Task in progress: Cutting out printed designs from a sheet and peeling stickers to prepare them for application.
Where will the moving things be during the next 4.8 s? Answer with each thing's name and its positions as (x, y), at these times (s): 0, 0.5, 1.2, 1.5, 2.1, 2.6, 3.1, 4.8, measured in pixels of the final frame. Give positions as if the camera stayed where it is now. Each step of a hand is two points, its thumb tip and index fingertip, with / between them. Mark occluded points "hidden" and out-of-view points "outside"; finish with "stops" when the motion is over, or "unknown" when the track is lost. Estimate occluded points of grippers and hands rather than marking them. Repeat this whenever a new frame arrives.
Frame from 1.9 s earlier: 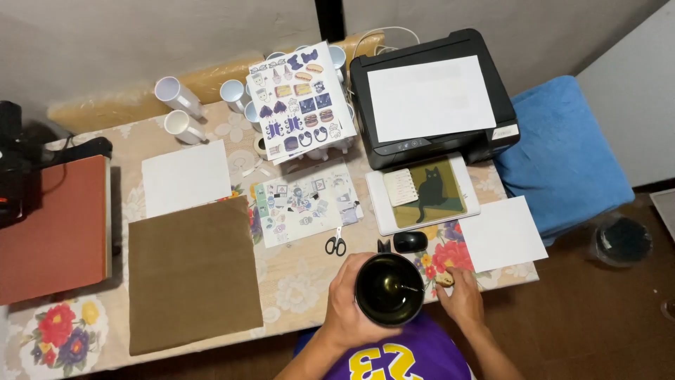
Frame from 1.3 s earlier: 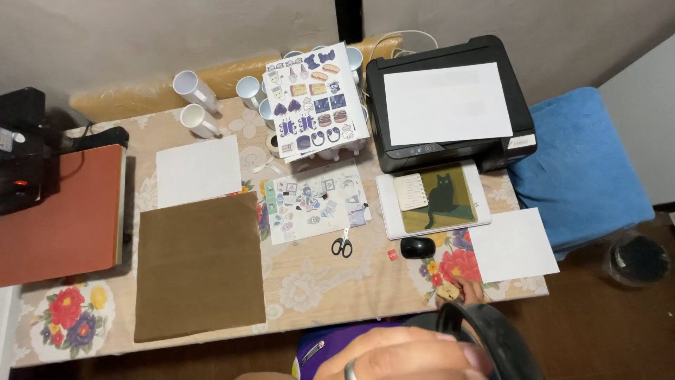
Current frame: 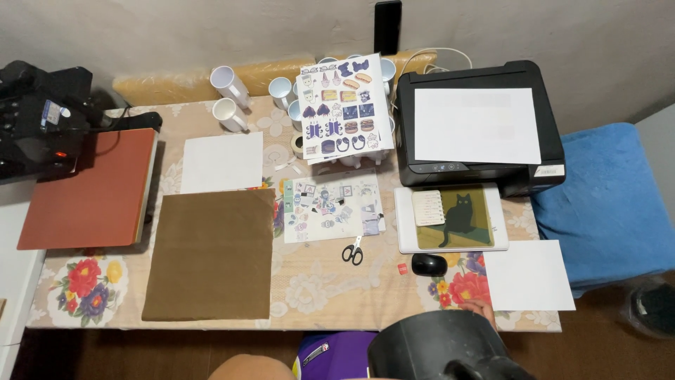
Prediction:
black mug: (443, 346) (462, 348) (396, 287) (392, 283) (390, 286) (384, 285) (389, 288) (382, 288)
left hand: (434, 370)/(470, 356) (435, 351)/(436, 324) (405, 307)/(391, 266) (403, 299)/(386, 262) (401, 301)/(387, 266) (397, 301)/(382, 266) (401, 309)/(394, 266) (422, 376)/(391, 341)
right hand: (471, 307)/(469, 302) (461, 334)/(463, 316) (449, 315)/(461, 299) (450, 319)/(461, 302) (450, 318)/(460, 301) (451, 318)/(462, 300) (453, 320)/(462, 296) (446, 358)/(451, 314)

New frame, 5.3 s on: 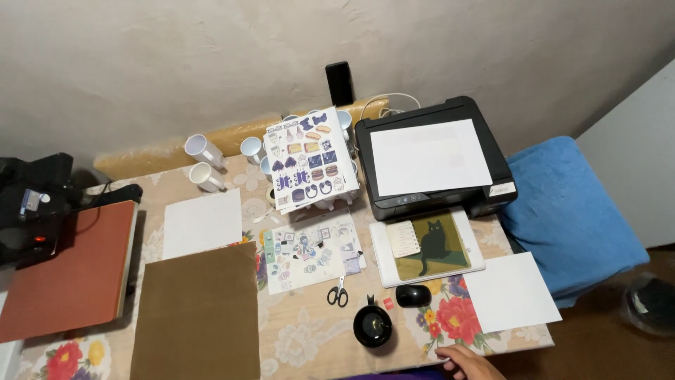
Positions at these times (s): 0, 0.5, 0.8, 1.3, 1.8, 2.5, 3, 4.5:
sticker sheet with food and headphone drawings: (307, 158) (307, 158) (307, 158) (307, 158) (300, 160) (323, 123) (348, 145) (301, 277)
right hand: outside/(435, 353) outside (419, 342)/(411, 330) (299, 245)/(300, 231) (267, 234)/(272, 212) (320, 124)/(323, 101) (307, 137)/(314, 100) (358, 294)/(357, 267)

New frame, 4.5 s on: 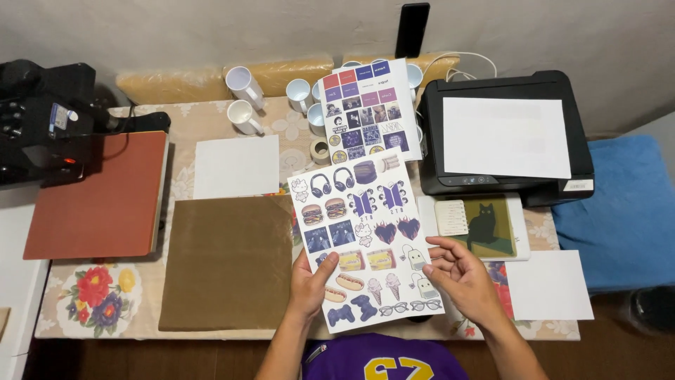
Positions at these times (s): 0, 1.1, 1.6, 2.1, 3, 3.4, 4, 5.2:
sticker sheet with food and headphone drawings: (364, 241) (347, 185) (480, 127) (480, 132) (483, 136) (452, 136) (482, 134) (486, 133)
white sheet with colour blocks on one side: (505, 137) (505, 137) (505, 137) (505, 137) (536, 133) (504, 124) (551, 131) (545, 133)
left hand: (335, 255)/(332, 241) (325, 199)/(320, 183) (460, 130)/(456, 128) (461, 132)/(447, 116) (472, 145)/(447, 120) (465, 147)/(444, 122) (464, 140)/(443, 120) (336, 159)/(326, 154)
right hand: (427, 269)/(427, 242) (457, 288)/(455, 273) (499, 334)/(497, 322) (508, 322)/(506, 311) (542, 166)/(567, 161) (504, 168)/(495, 158) (566, 172)/(580, 162) (400, 169)/(415, 154)

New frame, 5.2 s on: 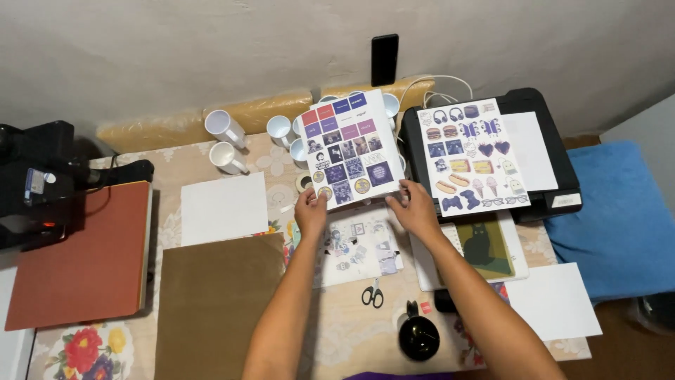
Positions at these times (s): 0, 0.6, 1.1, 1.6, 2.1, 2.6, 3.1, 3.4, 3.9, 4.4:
sticker sheets with purple and red squares: (347, 150) (355, 148) (356, 148) (356, 151) (354, 152) (358, 163) (359, 166) (369, 165) (478, 136) (594, 162)
plastic pack of glossy white sheets: (386, 121) (310, 135) (310, 133) (312, 130) (311, 137) (312, 152) (313, 150) (319, 164) (355, 164) (366, 159)
left hand: (325, 194)/(314, 189) (329, 187)/(322, 179) (333, 183)/(322, 178) (332, 184)/(321, 182) (326, 182)/(321, 180) (327, 189)/(324, 188) (327, 182)/(323, 186) (326, 183)/(322, 187) (320, 186)/(313, 187) (414, 212)/(407, 192)
right hand: (389, 201)/(402, 184) (393, 185)/(407, 179) (392, 181)/(403, 174) (386, 181)/(405, 172) (389, 178)/(396, 177) (382, 172)/(386, 168) (390, 181)/(397, 175) (402, 177)/(407, 171) (511, 162)/(520, 158) (620, 199)/(635, 197)

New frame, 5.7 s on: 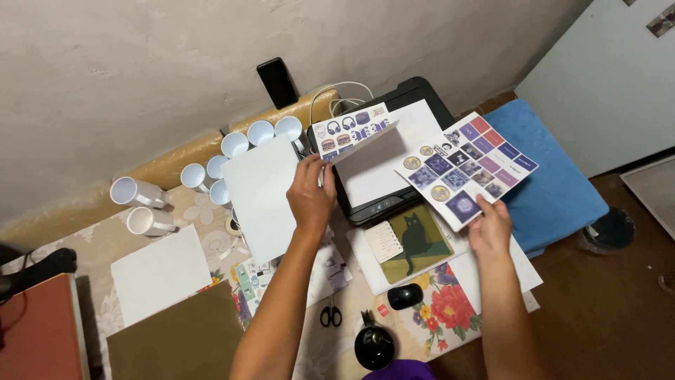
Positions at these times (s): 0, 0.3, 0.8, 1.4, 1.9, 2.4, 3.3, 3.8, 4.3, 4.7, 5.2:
sticker sheet with food and headphone drawings: (353, 133) (336, 137) (338, 143) (365, 168) (365, 173) (377, 167) stops
sticker sheets with purple and red squares: (467, 171) (430, 165) (403, 154) (423, 141) stops
left hand: (327, 166)/(325, 167) (302, 163)/(300, 164) (337, 185)/(337, 184) (365, 224)/(366, 222) (357, 233)/(347, 212) (341, 265)/(322, 243) (264, 267)/(253, 262) (264, 280)/(246, 261) (271, 264)/(260, 263) (271, 261)/(263, 265) (271, 259)/(265, 267)
right hand: (478, 193)/(486, 192) (416, 191)/(427, 185) (385, 189)/(392, 189) (414, 192)/(401, 201) (414, 197)/(412, 197) (425, 205)/(440, 208) (325, 233)/(335, 226) (318, 245)/(321, 239) (309, 241)/(312, 242) (307, 241)/(310, 242) (303, 239)/(311, 245)

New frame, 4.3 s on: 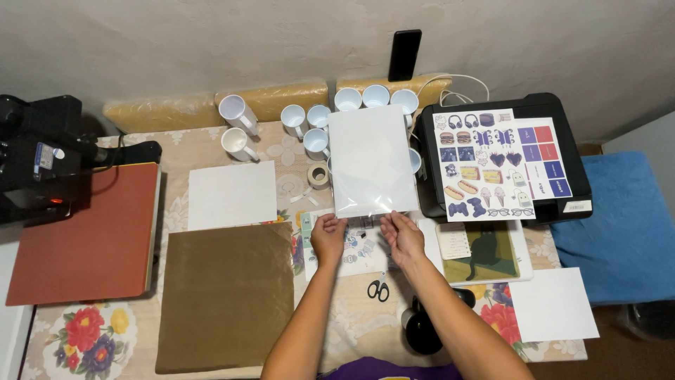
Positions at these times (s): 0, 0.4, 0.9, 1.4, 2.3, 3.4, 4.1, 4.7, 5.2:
single glossy white sheet: hidden hidden hidden (374, 215) (375, 202) (315, 311) (261, 329) (255, 314) (258, 303)
left hand: (346, 221)/(334, 216) (349, 218)/(336, 219) (349, 216)/(338, 221) (355, 218)/(349, 225) (358, 250)/(352, 258) (273, 340)/(273, 331) (233, 375)/(238, 374) (225, 363)/(228, 358) (227, 355)/(226, 355)
right hand: (393, 212)/(394, 214) (391, 211)/(393, 213) (389, 208)/(393, 216) (389, 215)/(393, 222) (410, 239)/(413, 248) (346, 355)/(358, 360) (291, 372)/(298, 365) (286, 363)/(290, 346) (290, 348)/(297, 334)

